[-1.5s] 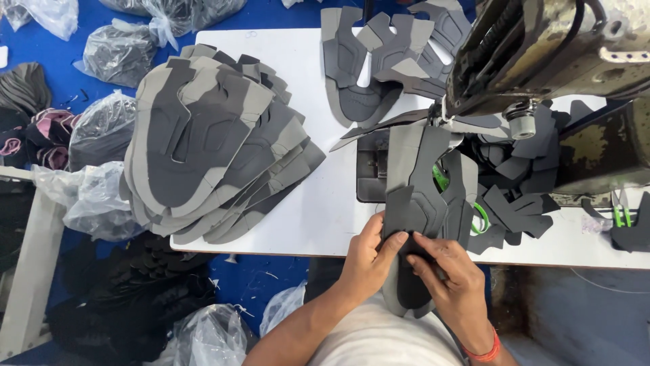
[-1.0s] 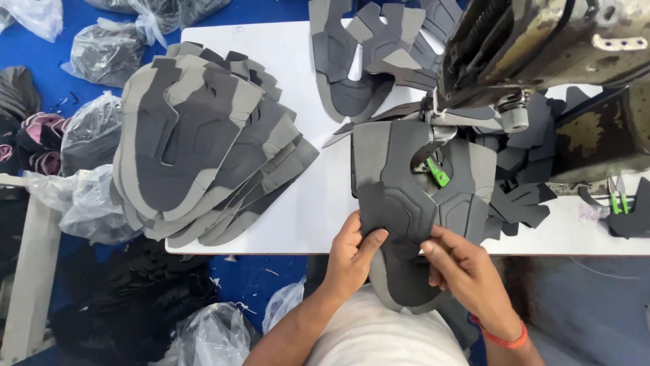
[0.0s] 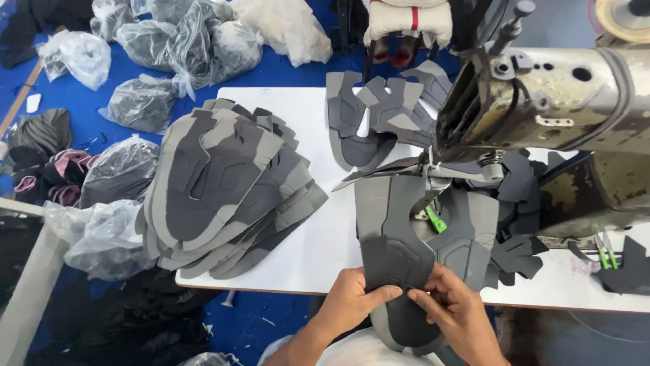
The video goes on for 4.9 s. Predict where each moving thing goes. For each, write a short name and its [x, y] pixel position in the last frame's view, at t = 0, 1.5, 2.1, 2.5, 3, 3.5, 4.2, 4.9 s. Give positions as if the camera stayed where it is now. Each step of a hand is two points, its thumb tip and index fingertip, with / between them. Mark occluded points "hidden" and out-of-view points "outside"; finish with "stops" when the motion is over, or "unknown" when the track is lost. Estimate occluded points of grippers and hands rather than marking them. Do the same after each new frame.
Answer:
grey and black shoe upper: [418, 254] [431, 251] [430, 254] [429, 251] [420, 248] [413, 257] stops
left hand: [397, 294]/[397, 285] [403, 277]/[399, 261] [402, 278]/[397, 264] [405, 279]/[401, 269] [404, 282]/[402, 272] [402, 289]/[401, 275] [400, 292]/[399, 278] [402, 295]/[401, 282]
right hand: [416, 296]/[418, 269] [462, 290]/[473, 268] [461, 292]/[470, 269] [460, 292]/[469, 270] [460, 285]/[486, 261] [430, 298]/[422, 280] [420, 298]/[421, 284] [436, 296]/[445, 285]

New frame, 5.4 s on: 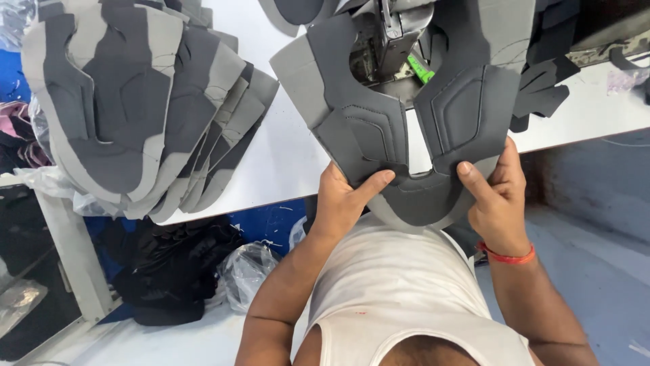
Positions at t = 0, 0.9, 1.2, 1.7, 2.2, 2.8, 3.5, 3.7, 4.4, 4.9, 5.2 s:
grey and black shoe upper: [411, 117] [409, 119] [409, 121] [408, 119] [409, 121] [403, 136] [418, 136] [413, 136] [412, 139] [418, 129] [415, 126]
left hand: [390, 174]/[383, 154] [391, 174]/[385, 157] [391, 174]/[385, 158] [390, 173]/[385, 158] [390, 176]/[384, 158] [396, 193]/[393, 172] [387, 165]/[362, 163] [380, 163]/[360, 163] [372, 143]/[363, 156] [372, 129]/[371, 140] [372, 127]/[369, 138]
right hand: [462, 164]/[477, 128] [463, 165]/[480, 130] [468, 161]/[481, 128] [483, 154]/[485, 123] [483, 156]/[486, 123] [418, 190]/[419, 158] [434, 196]/[447, 174] [432, 196]/[442, 175] [428, 198]/[443, 167] [431, 197]/[446, 160] [433, 194]/[446, 158]

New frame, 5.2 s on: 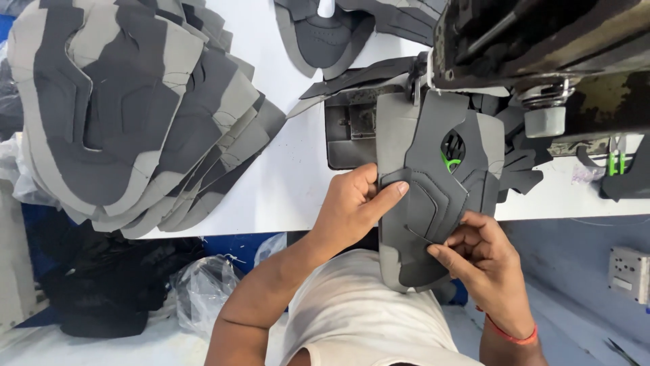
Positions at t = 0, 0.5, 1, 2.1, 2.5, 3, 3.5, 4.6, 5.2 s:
grey and black shoe upper: [435, 188] [439, 164] [429, 146] [430, 121] [426, 117] [418, 126] [409, 118] [398, 134] [415, 126]
left hand: [402, 187]/[395, 195] [409, 158]/[406, 162] [407, 121]/[400, 133] [409, 147]/[385, 95] [400, 134]/[381, 80] [394, 103]/[410, 60] [404, 120]/[398, 81] [396, 122]/[413, 52] [395, 99]/[400, 35]
right hand: [438, 250]/[452, 218] [452, 223]/[465, 188] [443, 196]/[463, 158] [450, 154]/[466, 117] [445, 142]/[471, 108] [422, 136]/[441, 108] [422, 130]/[443, 112] [444, 110]/[442, 112] [470, 192]/[399, 225]

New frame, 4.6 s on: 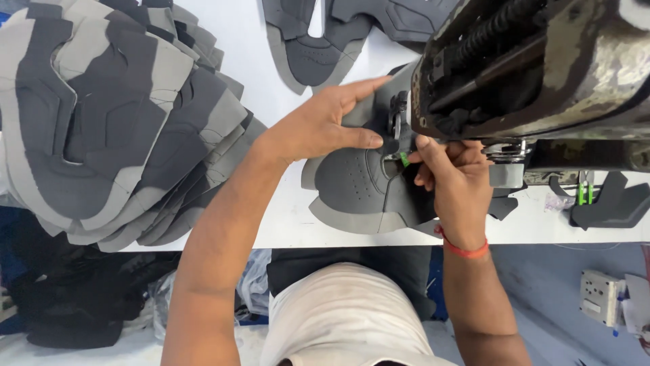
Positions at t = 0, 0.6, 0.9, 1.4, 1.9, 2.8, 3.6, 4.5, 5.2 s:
grey and black shoe upper: [381, 163] [398, 155] [404, 153] [392, 145] [389, 130] [378, 121] [374, 117] stops
green scissors: [402, 160] [402, 160] [402, 160] [402, 160] [402, 160] [402, 160] [436, 199] [324, 212] [304, 210]
grey and black shoe upper: [335, 101] [335, 101] [335, 101] [335, 101] [335, 101] [335, 101] outside [197, 67] [195, 57]
left hand: [380, 151]/[398, 83] [379, 129]/[386, 65] [376, 130]/[379, 69] [370, 136]/[374, 99] [377, 148]/[361, 99] [370, 143]/[351, 109] [237, 25]/outside [208, 128]/[159, 84] [193, 132]/[151, 91]
right hand: [426, 140]/[424, 141] [448, 221]/[380, 248] [405, 189]/[398, 189] [433, 178]/[435, 165] [427, 172]/[444, 149] [464, 151]/[475, 130] [441, 203]/[446, 189] [411, 262]/[339, 253] [388, 244]/[322, 266]

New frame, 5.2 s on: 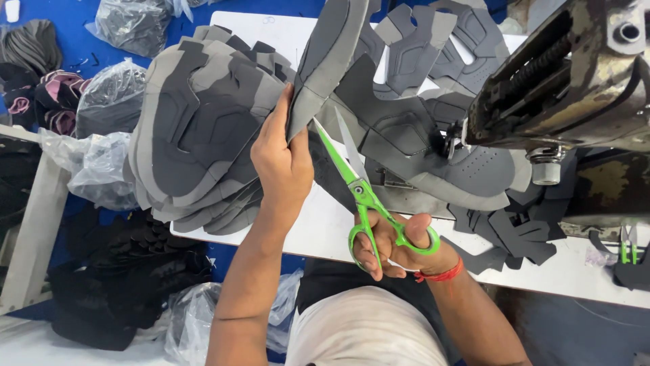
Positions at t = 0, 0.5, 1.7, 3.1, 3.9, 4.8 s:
grey and black shoe upper: [427, 142] [427, 142] [436, 146] [409, 108] [400, 116] [400, 116]
green scissors: [364, 193] [353, 174] [415, 201] [410, 210] stops
grey and black shoe upper: [325, 66] [324, 68] [396, 82] [396, 82] hidden hidden
left hand: [300, 119]/[287, 85] [305, 125]/[290, 88] [406, 141]/[416, 165] [419, 144]/[422, 147] [403, 125]/[403, 103] [437, 127]/[445, 143]
right hand: [433, 219]/[368, 247] [403, 221]/[361, 229] [434, 229]/[469, 187] [483, 165]/[481, 165] [456, 237]/[460, 230] [648, 264]/outside

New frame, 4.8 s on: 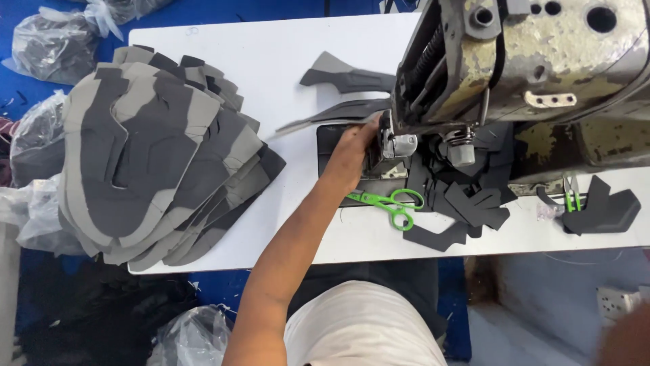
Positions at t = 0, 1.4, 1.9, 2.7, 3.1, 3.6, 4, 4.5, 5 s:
grey and black shoe upper: [134, 150] [134, 150] [141, 147] [282, 213] [409, 212] [385, 221] [388, 221] [381, 220] [372, 221]
small black overlay piece: [435, 238] [424, 244] [441, 249] [454, 246] [463, 244] [370, 240] [371, 227] [358, 229] [352, 231]
left hand: [378, 120]/[391, 134] [269, 215]/[271, 207] [123, 165]/[81, 164] [222, 265]/[212, 233] [351, 246]/[354, 227] [351, 238]/[363, 233] [366, 256]/[370, 238] [350, 254]/[354, 237] [345, 254]/[346, 236]
right hand: [581, 224]/[609, 214] [446, 244]/[456, 235] [477, 270]/[473, 258] [335, 326]/[323, 297] [466, 259]/[456, 261] [390, 267]/[391, 248] [376, 266]/[376, 249] [401, 255]/[394, 235] [371, 266]/[375, 244]

